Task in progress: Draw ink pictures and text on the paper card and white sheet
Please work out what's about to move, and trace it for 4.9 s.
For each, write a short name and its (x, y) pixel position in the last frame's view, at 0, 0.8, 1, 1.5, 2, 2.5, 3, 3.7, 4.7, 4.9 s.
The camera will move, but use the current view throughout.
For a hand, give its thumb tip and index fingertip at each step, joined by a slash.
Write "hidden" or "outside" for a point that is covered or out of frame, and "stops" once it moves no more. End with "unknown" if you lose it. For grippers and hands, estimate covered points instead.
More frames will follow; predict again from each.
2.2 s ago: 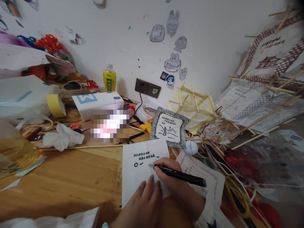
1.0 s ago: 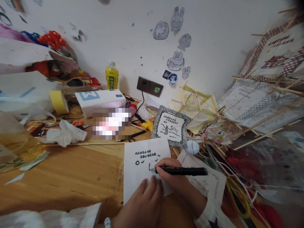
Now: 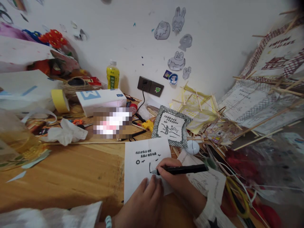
black marker pen: (181, 170) (183, 166) (183, 169) (180, 170) (182, 169) (183, 167) (183, 166) (188, 172) (179, 163) (179, 163)
white sheet with ink drawing: (147, 169) (147, 169) (147, 169) (147, 169) (147, 169) (147, 169) (147, 169) (148, 169) (142, 172) (142, 172)
left hand: (166, 213)/(162, 188) (165, 213)/(162, 189) (165, 212)/(162, 190) (164, 211)/(162, 189) (166, 213)/(163, 189) (166, 215)/(162, 190) (164, 213)/(162, 190) (164, 208)/(162, 199) (164, 209)/(164, 191) (165, 209)/(163, 190)
right hand: (160, 167)/(157, 174) (164, 165)/(163, 172) (162, 163)/(159, 167) (160, 164)/(156, 166) (162, 161)/(159, 165) (162, 162)/(160, 167) (164, 164)/(163, 171) (169, 154)/(168, 149) (161, 163)/(162, 169) (161, 163)/(162, 169)

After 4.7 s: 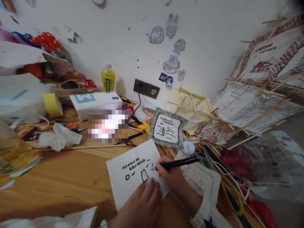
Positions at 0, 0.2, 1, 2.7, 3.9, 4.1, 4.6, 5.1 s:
black marker pen: (175, 164) (175, 164) (177, 162) (177, 166) (183, 172) (185, 171) (190, 174) (199, 157)
white sheet with ink drawing: (138, 175) (138, 176) (138, 175) hidden (156, 160) (155, 157) (157, 155) (150, 175)
right hand: (157, 165)/(158, 171) (158, 165)/(159, 171) (159, 164)/(160, 170) (167, 151)/(163, 146) (183, 149)/(179, 145) (183, 149)/(181, 145) (187, 147)/(187, 144) (179, 149)/(169, 150)

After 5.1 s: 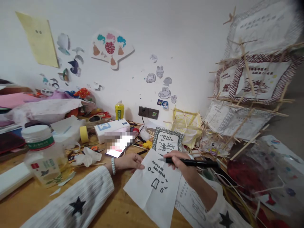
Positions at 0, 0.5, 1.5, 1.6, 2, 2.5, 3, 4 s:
black marker pen: (186, 162) (166, 162) (163, 169) (163, 168) (164, 167) (164, 166) (162, 170) (163, 169)
white sheet with ink drawing: (154, 187) (154, 181) (151, 184) stops
left hand: (145, 161)/(146, 162) (146, 174)/(152, 163) (142, 178)/(149, 171) stops
right hand: (170, 156)/(164, 159) (154, 161)/(155, 168) (151, 171)/(152, 176) (151, 171)/(152, 176) (152, 170)/(153, 176) (153, 170)/(155, 176) (150, 173)/(149, 177) (151, 173)/(151, 178)

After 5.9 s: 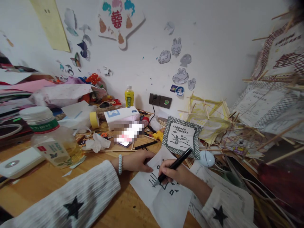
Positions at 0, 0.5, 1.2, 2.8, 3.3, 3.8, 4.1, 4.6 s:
black marker pen: (173, 167) (172, 169) (210, 143) (268, 87) (240, 63) (181, 78) (183, 75) (227, 45)
left hand: (153, 173)/(157, 166) (154, 174)/(158, 165) (157, 163)/(159, 160) unknown
right hand: (160, 170)/(160, 176) (158, 175)/(159, 179) (195, 133)/(187, 140) (256, 78)/(259, 79) (227, 53)/(227, 55) (172, 83)/(172, 83) (169, 78)/(168, 80) (202, 20)/(197, 28)

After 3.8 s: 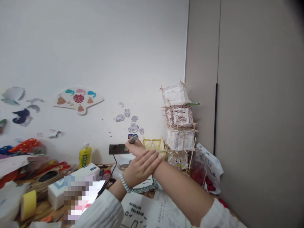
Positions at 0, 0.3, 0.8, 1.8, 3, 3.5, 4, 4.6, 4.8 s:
black marker pen: (133, 140) (133, 137) (143, 130) (139, 155) hidden hidden outside (162, 211) (158, 216)
white sheet with ink drawing: (138, 213) (138, 213) (138, 213) (138, 213) (138, 213) (138, 213) (138, 213) (133, 224) (132, 225)
left hand: (152, 166)/(161, 157) (141, 161)/(147, 149) (191, 223)/(194, 213) (169, 178)/(171, 170) (140, 154)/(143, 149) (141, 151)/(144, 146) (146, 158)/(148, 152) outside outside
right hand: (128, 144)/(129, 143) (126, 141)/(126, 140) (135, 123)/(133, 128) (139, 147)/(141, 144) unknown

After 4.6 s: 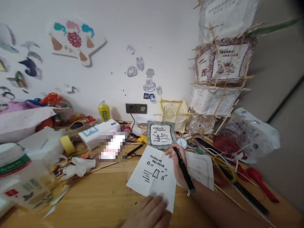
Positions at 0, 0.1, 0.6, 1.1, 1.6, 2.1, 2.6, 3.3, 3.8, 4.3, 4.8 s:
black marker pen: (183, 169) (180, 173) (174, 174) (171, 167) (170, 165) (171, 165) (172, 160) (171, 162) (171, 160) (172, 160) (171, 167)
right hand: (173, 150)/(171, 146) (169, 157)/(164, 151) (157, 170)/(154, 168) (154, 169)/(152, 169) (153, 172)/(152, 173) (153, 171)/(154, 174) (157, 169)/(157, 173) (155, 170)/(156, 175) (156, 170)/(158, 176) (155, 170)/(156, 175) (152, 174)/(152, 175)

